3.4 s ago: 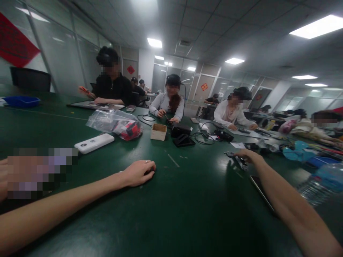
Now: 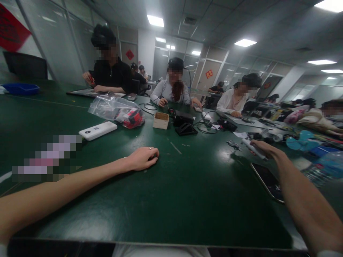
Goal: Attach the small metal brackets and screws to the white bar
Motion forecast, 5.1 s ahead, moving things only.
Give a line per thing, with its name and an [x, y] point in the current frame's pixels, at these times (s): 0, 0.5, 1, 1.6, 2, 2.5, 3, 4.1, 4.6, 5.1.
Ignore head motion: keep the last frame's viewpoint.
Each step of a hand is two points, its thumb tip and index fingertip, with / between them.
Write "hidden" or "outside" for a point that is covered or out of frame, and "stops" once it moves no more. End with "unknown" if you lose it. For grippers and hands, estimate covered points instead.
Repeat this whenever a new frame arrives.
white bar with black channel: [254, 149] [252, 149] [222, 157] [172, 170] [167, 169] [163, 172] stops

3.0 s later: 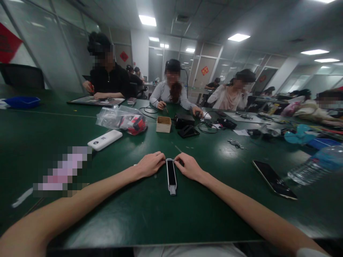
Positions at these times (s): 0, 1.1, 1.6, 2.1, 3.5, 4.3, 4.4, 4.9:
bunch of small metal brackets: [235, 144] [235, 144] [235, 144] hidden [236, 144] [221, 152] [218, 153] [205, 160]
right hand: [176, 162]/[175, 162] [176, 162]/[174, 161] [211, 138]/[212, 134] [218, 135]/[220, 132] [231, 140]/[231, 140] unknown

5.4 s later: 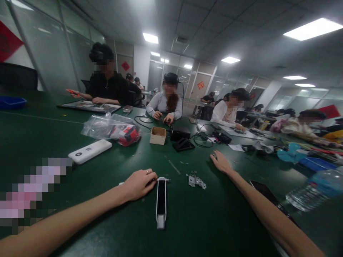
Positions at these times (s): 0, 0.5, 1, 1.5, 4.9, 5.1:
small screws and washers: [213, 156] [202, 169] [222, 164] [217, 162] [194, 175] [194, 175]
right hand: [210, 156]/[211, 153] [205, 174]/[201, 165] [221, 163]/[224, 164] [215, 164]/[215, 158] [228, 147]/[235, 147] unknown

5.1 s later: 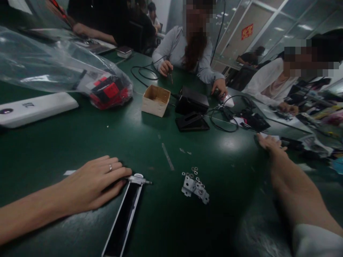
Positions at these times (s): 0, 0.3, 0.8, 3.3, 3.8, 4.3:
left hand: [121, 180]/[132, 178] [121, 181]/[130, 179] [115, 189]/[124, 182] [115, 196]/[121, 186] [115, 195]/[123, 185] [115, 191]/[123, 185]

